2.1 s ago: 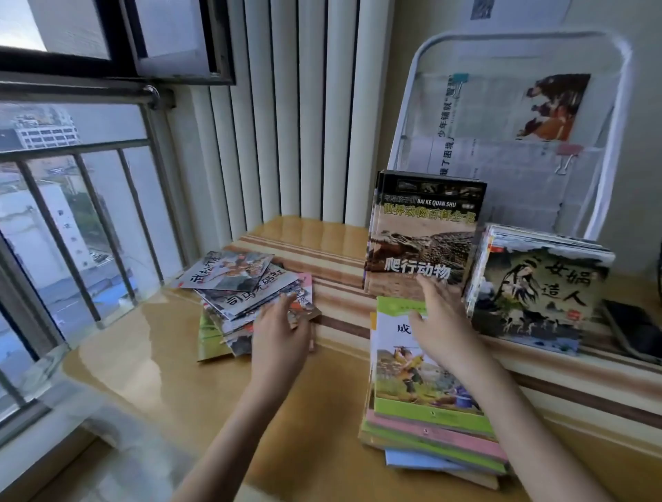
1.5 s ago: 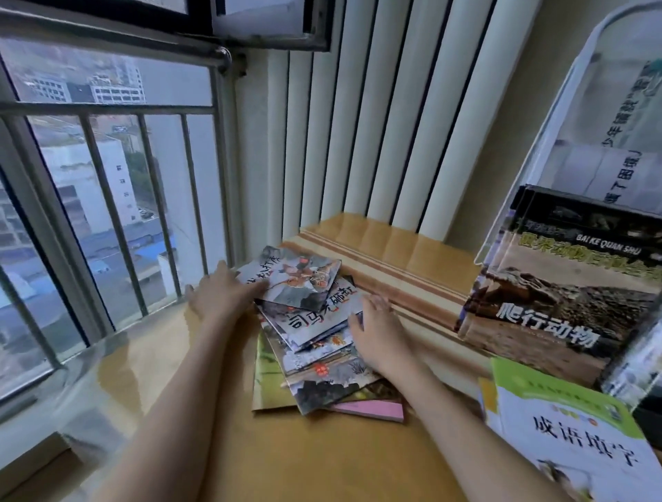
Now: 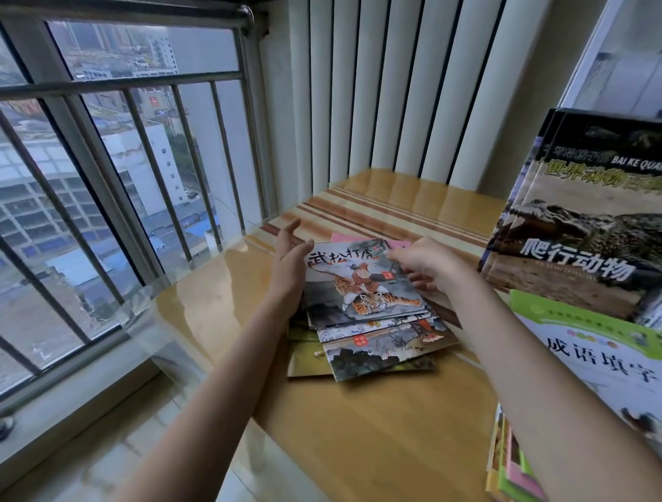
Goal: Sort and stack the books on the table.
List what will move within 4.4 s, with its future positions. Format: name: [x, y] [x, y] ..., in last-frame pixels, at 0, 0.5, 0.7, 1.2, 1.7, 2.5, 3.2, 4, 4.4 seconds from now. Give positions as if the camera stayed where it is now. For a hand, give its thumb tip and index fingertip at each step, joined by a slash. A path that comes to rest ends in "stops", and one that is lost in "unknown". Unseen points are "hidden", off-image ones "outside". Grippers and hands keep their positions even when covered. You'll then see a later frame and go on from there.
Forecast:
stack of small storybooks with tiger cover: [361, 282] [387, 284] [390, 263] [365, 228] [363, 220] [605, 173] outside outside outside
green insect encyclopedia books: [316, 354] [316, 354] [316, 354] [316, 354] [316, 354] [316, 354] [316, 354] [316, 354] [368, 320]
left hand: [314, 244]/[307, 221] [317, 232]/[322, 222] [322, 225]/[329, 223] [332, 217]/[310, 209] [358, 245]/[318, 214] [517, 215]/[488, 157] outside/[659, 282] [450, 324]/[447, 293] [347, 291]/[306, 274]
right hand: [382, 251]/[400, 258] [397, 262]/[414, 268] [410, 233]/[411, 229] [402, 197]/[411, 182] [377, 221]/[403, 188] [654, 183]/outside outside outside [484, 278]/[481, 274]

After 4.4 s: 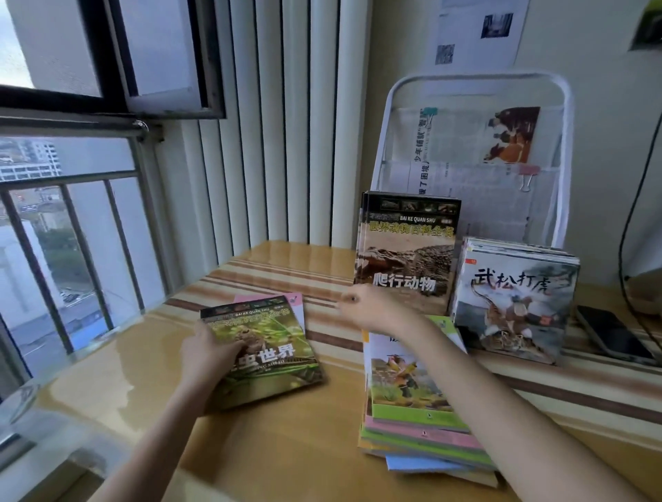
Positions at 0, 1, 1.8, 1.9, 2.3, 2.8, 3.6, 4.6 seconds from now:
green insect encyclopedia books: [261, 349] [410, 243] [414, 251] stops
pink idiom puzzle books: [288, 304] [288, 304] [272, 328] [267, 327] [354, 307] [433, 368] [410, 332] [310, 351]
left hand: [248, 338]/[211, 332] [378, 294]/[369, 274] [263, 325]/[242, 319] [249, 319]/[228, 312] [315, 307]/[316, 296] [403, 343]/[380, 346] [385, 315]/[362, 268] [317, 288]/[309, 294]
right hand: [337, 300]/[340, 300] [431, 305]/[414, 272] [283, 337]/[300, 321] [284, 324]/[303, 311] [373, 287]/[382, 276] [441, 349]/[480, 338] [423, 297]/[424, 280] [341, 308]/[333, 327]

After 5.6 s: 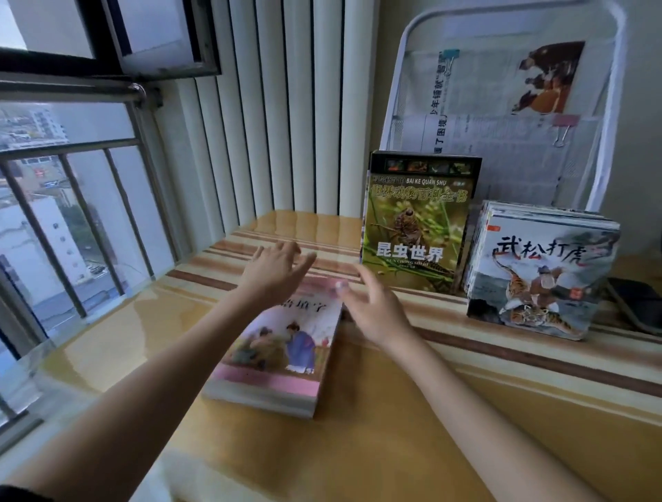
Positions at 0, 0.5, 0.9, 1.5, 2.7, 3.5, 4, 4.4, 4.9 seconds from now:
stack of small storybooks with tiger cover: [541, 274] [541, 274] [541, 274] [541, 274] [541, 274] [541, 274] [531, 274] [532, 276] [620, 296]
green insect encyclopedia books: [419, 221] [418, 218] [418, 216] [446, 234] [449, 327] [424, 384] [417, 371] stops
left hand: [315, 253]/[301, 250] [399, 215]/[379, 218] [398, 209]/[376, 211] [414, 218]/[392, 217] [434, 284]/[406, 302] [411, 355]/[427, 335] [534, 262]/[481, 262] [527, 260]/[490, 253] [632, 274]/[569, 257]
right hand: [336, 279]/[351, 255] [423, 235]/[469, 208] [428, 232]/[475, 210] [493, 220]/[495, 212] [498, 270]/[539, 271] [461, 332]/[466, 310] [551, 252]/[582, 262] [563, 253]/[565, 256] outside

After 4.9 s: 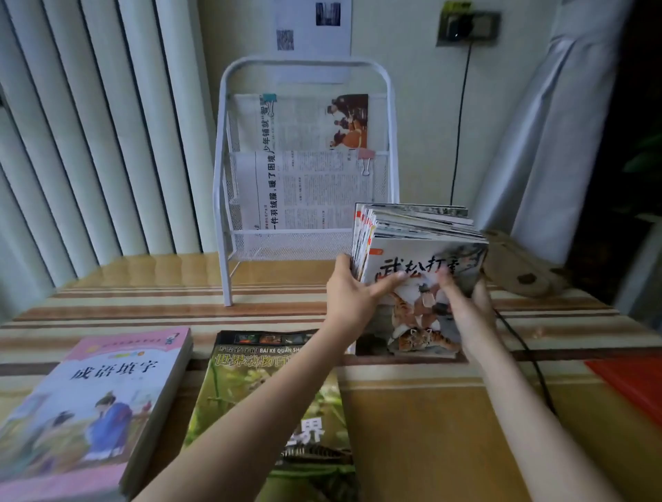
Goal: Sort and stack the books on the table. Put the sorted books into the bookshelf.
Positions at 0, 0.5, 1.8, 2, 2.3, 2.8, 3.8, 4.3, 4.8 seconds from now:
stack of small storybooks with tiger cover: [419, 290] [450, 369] [453, 413] [449, 420] [444, 393] stops
white metal book rack with newspapers: [307, 174] [307, 174] [307, 174] [307, 174] [307, 174] [315, 178] [311, 189] stops
left hand: [407, 275]/[371, 268] [435, 365]/[384, 294] [418, 347]/[396, 304] [426, 356]/[405, 327] [395, 303]/[385, 276] [224, 156]/[202, 167] [194, 163]/[199, 190] [189, 169]/[186, 193] [187, 171]/[182, 196]
right hand: [439, 268]/[448, 262] [478, 333]/[491, 306] [441, 348]/[482, 321] [435, 357]/[429, 329] [416, 307]/[428, 274] [370, 181]/[397, 161] [415, 179]/[416, 202] [420, 183]/[424, 201] [417, 184]/[426, 202]

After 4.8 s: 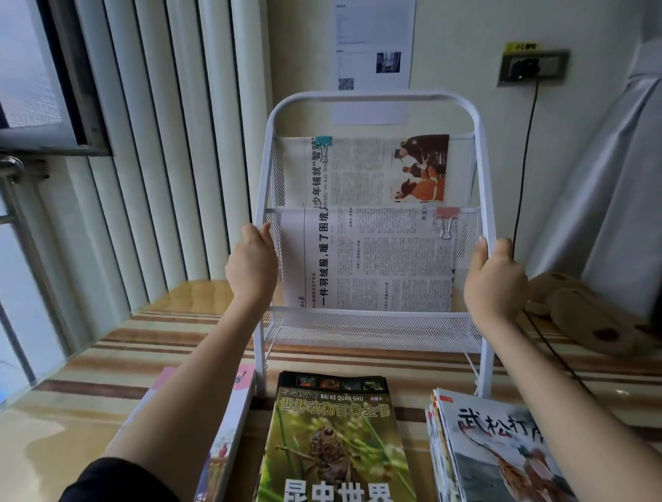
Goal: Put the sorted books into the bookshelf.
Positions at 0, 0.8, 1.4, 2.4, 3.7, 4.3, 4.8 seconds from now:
green insect encyclopedia books: [333, 445] [340, 458] [336, 466] [321, 379] [317, 258] stops
pink idiom puzzle books: [219, 435] [219, 435] [219, 435] [219, 435] [219, 435] [219, 435] [131, 483]
left hand: [264, 221]/[257, 242] [303, 405]/[269, 379] [324, 384]/[309, 401] [306, 365]/[272, 334] [293, 230]/[247, 194] [169, 365]/[154, 362] [137, 418]/[138, 397]
right hand: [488, 239]/[495, 256] [361, 406]/[404, 349] [361, 415]/[388, 383] [350, 363]/[351, 354] [345, 281]/[381, 245] [249, 411]/[280, 391] [189, 437]/[218, 412]

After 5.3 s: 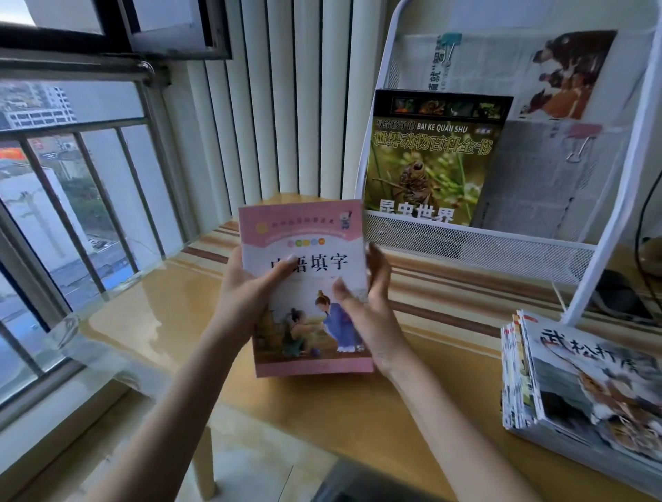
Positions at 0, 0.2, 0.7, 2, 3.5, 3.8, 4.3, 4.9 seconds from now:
stack of small storybooks with tiger cover: [592, 391] [592, 391] [592, 391] [592, 391] [610, 401] [609, 400] [598, 357] [419, 297]
pink idiom puzzle books: [308, 288] [368, 274] [413, 282] [555, 196] stops
left hand: [300, 259]/[282, 245] [360, 260]/[331, 225] [408, 263]/[375, 228] [548, 177]/[498, 121] [560, 341]/[546, 338] [564, 354]/[549, 340] [555, 333]/[540, 305] [412, 287]/[389, 251]
right hand: [331, 283]/[363, 249] [389, 254]/[396, 231] [431, 262]/[431, 242] [582, 175]/[644, 108] [631, 363]/[648, 375] [637, 363]/[640, 371] [653, 331]/[661, 316] [458, 267]/[465, 263]

